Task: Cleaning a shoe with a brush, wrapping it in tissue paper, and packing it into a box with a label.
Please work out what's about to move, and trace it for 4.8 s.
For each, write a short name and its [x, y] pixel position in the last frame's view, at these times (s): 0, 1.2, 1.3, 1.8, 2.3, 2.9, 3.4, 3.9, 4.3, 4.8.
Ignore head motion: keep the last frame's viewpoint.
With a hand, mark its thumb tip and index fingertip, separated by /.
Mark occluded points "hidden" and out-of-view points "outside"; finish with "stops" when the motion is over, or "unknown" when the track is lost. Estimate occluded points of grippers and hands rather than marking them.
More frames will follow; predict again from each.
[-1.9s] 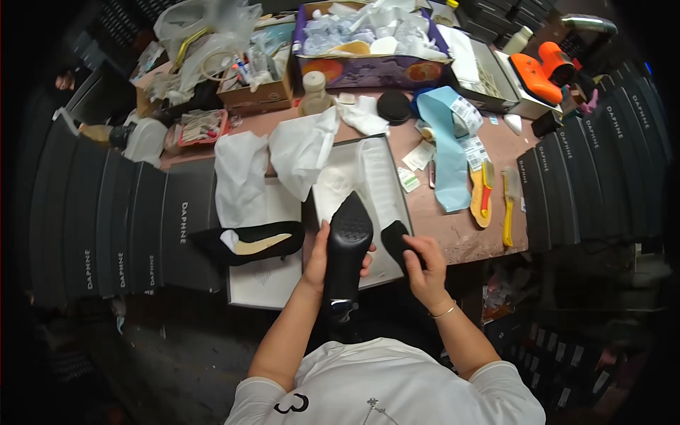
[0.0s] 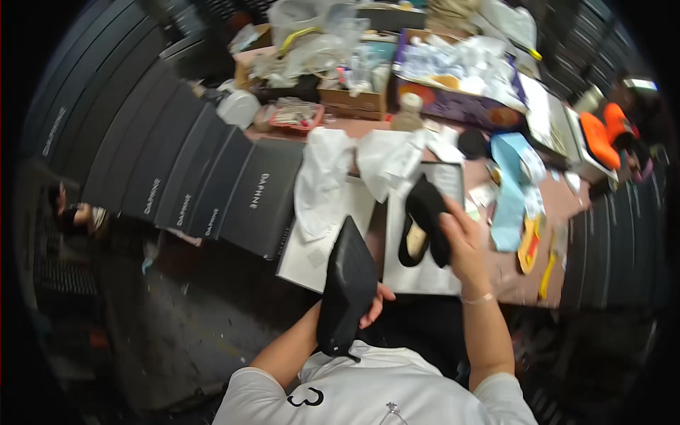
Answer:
black high-heeled shoe: [346, 287] [348, 322] [349, 304] [335, 278] [331, 279] [312, 250] [321, 254] [314, 226] [315, 229] [324, 229]
black oval sponge brush: [429, 217] [350, 296] hidden hidden hidden [356, 316] [418, 270] [466, 226] [464, 246] [493, 206]
left hand: [359, 287]/[392, 292] [334, 273]/[368, 267] [334, 258]/[369, 249] [316, 233]/[346, 223] [311, 233]/[342, 225] [274, 208]/[303, 196] [280, 212]/[312, 195] [331, 210]/[313, 189] [310, 243]/[306, 230] [311, 234]/[300, 220]
right hand: [442, 217]/[436, 197] [356, 299]/[361, 296] [347, 305]/[353, 302] [351, 302]/[348, 297] [342, 319]/[337, 314] [360, 324]/[357, 312] [353, 314]/[339, 297] [455, 242]/[472, 215] [429, 266]/[432, 237] [403, 266]/[422, 239]

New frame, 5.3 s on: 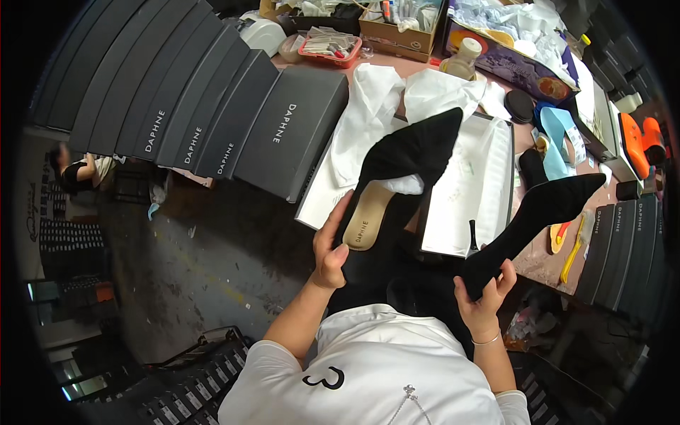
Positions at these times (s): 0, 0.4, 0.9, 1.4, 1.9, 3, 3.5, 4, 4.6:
black high-heeled shoe: [526, 225] [491, 182] [434, 168] [465, 190] [467, 179] [481, 226] [466, 221] [460, 204] [457, 215]
black high-heeled shoe: [398, 175] [356, 162] stops
crumpled paper stuffing wad: hidden hidden hidden hidden [528, 14] [381, 155] [477, 138] [464, 214] [465, 201]
left hand: [342, 246]/[347, 192] [364, 205]/[352, 171] [408, 125]/[458, 153] [461, 168]/[469, 182] [460, 151]/[476, 175] [484, 194]/[496, 205] [455, 175]/[486, 192] [468, 214]/[460, 188] [461, 223]/[462, 191]
right hand: [456, 277]/[476, 272] [447, 263]/[464, 258] [490, 237]/[482, 174] [495, 17]/[490, 8] [538, 16]/[535, 16] [405, 167]/[391, 145] [462, 162]/[464, 128] [465, 235]/[470, 214] [462, 216]/[489, 175]

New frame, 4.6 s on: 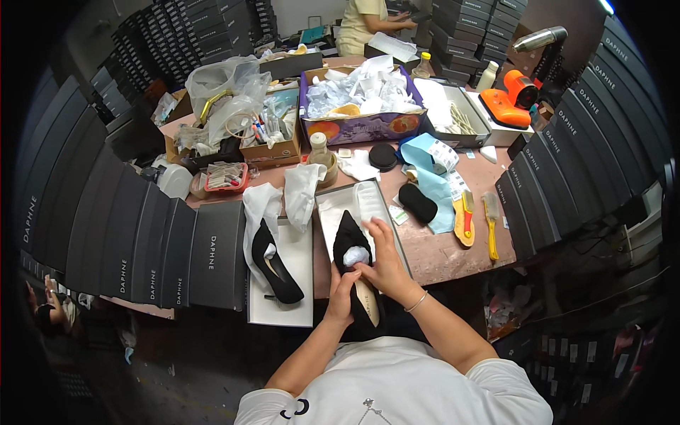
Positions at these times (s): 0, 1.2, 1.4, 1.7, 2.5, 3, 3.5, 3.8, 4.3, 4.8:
black high-heeled shoe: [357, 268] [368, 273] [334, 251] [408, 221] [388, 251] [367, 255] [401, 262] [399, 211] [448, 232] [440, 215]
white tissue shoe bag: [302, 192] [302, 192] [302, 192] [302, 192] [294, 195] [345, 207] [355, 206] [394, 205] [450, 243] [440, 215]
crumpled paper stuffing wad: [356, 256] [361, 257] [328, 241] hidden hidden hidden hidden hidden hidden hidden
left hand: [360, 272]/[354, 250] [355, 263]/[343, 240] [335, 246]/[318, 231] [324, 214]/[294, 194] [279, 199]/[281, 188] [299, 215]/[299, 204] [361, 243]/[376, 227] [396, 268]/[414, 262] [428, 328]/[438, 309] [282, 267]/[270, 258]
right hand: [361, 267]/[363, 229] [361, 263]/[366, 224] [359, 300]/[360, 241] [412, 271]/[403, 240] [437, 267]/[395, 267] [405, 252]/[374, 259] [435, 260]/[400, 255] [400, 249]/[393, 231] [438, 239]/[441, 222] [319, 309]/[314, 259]

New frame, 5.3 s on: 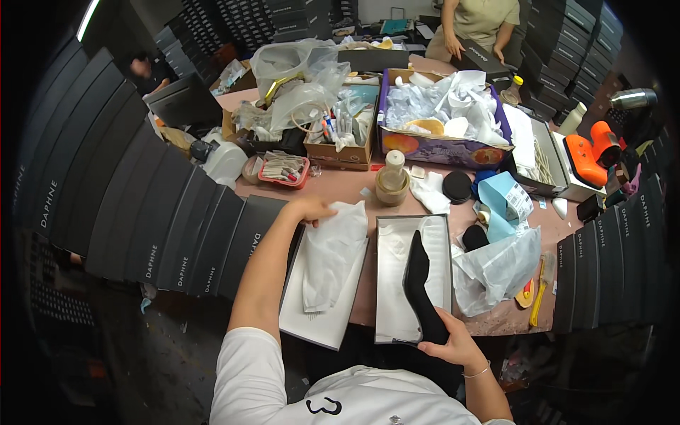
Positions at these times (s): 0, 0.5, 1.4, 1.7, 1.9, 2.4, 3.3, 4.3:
black high-heeled shoe: [421, 289] [456, 308] [469, 305] [451, 301] [448, 311] [409, 315] [348, 337] [411, 291]
white tissue shoe bag: [333, 253] [347, 193] [333, 257] [322, 278] [317, 249] [384, 287] [327, 305] [406, 281]
left hand: [338, 211]/[330, 204] [322, 204]/[327, 197] [386, 265]/[380, 254] [293, 264]/[290, 265] [287, 224]/[287, 221] [346, 335]/[346, 328] [309, 356]/[306, 344] [387, 340]/[382, 319]
right hand: [420, 348]/[427, 309] [447, 365]/[448, 329] [490, 334]/[467, 307] [490, 317]/[460, 307] [491, 338]/[451, 320] [408, 346]/[412, 315] [359, 356]/[348, 318] [445, 334]/[457, 289]

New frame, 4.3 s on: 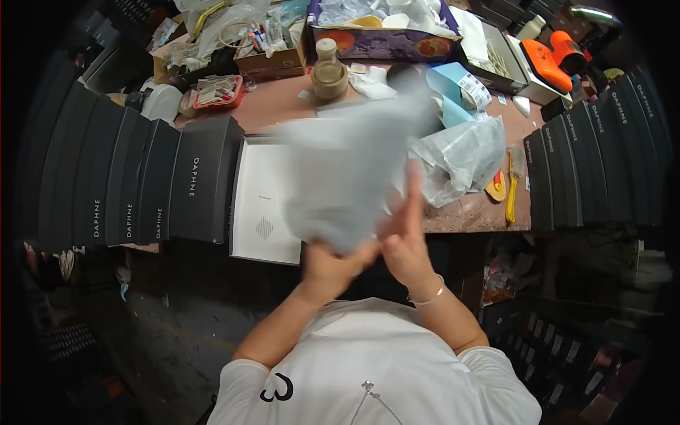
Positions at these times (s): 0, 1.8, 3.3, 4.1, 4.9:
black high-heeled shoe: [460, 160] [460, 160] [460, 160] [460, 160] [484, 197]
black high-heeled shoe: [356, 175] [369, 203] [333, 183] hidden hidden
white tissue shoe bag: [460, 160] [460, 160] [460, 160] [460, 160] [489, 179]
white tissue shoe bag: [351, 170] [369, 203] [333, 183] hidden hidden
white ribbed wrapping sheet: hidden [307, 171] [328, 189] [391, 181] [399, 172]
left hand: [341, 241]/[329, 216] [354, 202]/[365, 195] [281, 214]/[282, 182] [376, 218]/[371, 177] [417, 138]/[436, 154]
right hand: [406, 219]/[411, 170] [413, 159]/[415, 154] [344, 207]/[353, 198] [469, 168]/[474, 145] [526, 101]/[511, 80]

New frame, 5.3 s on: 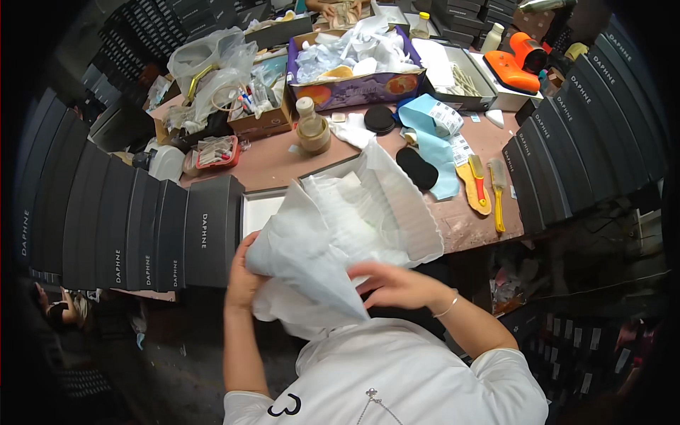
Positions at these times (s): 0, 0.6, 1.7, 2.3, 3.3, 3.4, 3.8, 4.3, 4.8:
black high-heeled shoe: [303, 271] [356, 211] hidden hidden hidden hidden hidden hidden hidden
white tissue shoe bag: [303, 266] [356, 211] hidden hidden hidden hidden hidden hidden hidden
dark shoebox base with white interior: [356, 218] [356, 218] [356, 218] [361, 249] [366, 232] [366, 232] [358, 229] [337, 211] [333, 199]
dark shoebox lid with white interior: [266, 218] [266, 218] [367, 219] [354, 224] [353, 196] [354, 197] [348, 193] [331, 179] [319, 162]
white ribbed wrapping sheet: [377, 210] [391, 216] hidden hidden hidden hidden hidden hidden hidden
left hand: [279, 263]/[262, 231] [368, 220]/[363, 211] [351, 252]/[319, 228] [310, 242]/[333, 237] [297, 205]/[331, 215] [297, 205]/[331, 216] [270, 218]/[291, 194] [270, 218]/[265, 185] [284, 238]/[272, 179]
right hand: [370, 302]/[347, 272] [409, 283]/[403, 280] [392, 208]/[396, 199] [422, 191]/[389, 195] [414, 208]/[418, 167] [415, 217]/[416, 169] [414, 189]/[404, 166] [385, 163]/[381, 140] [371, 140]/[362, 122]

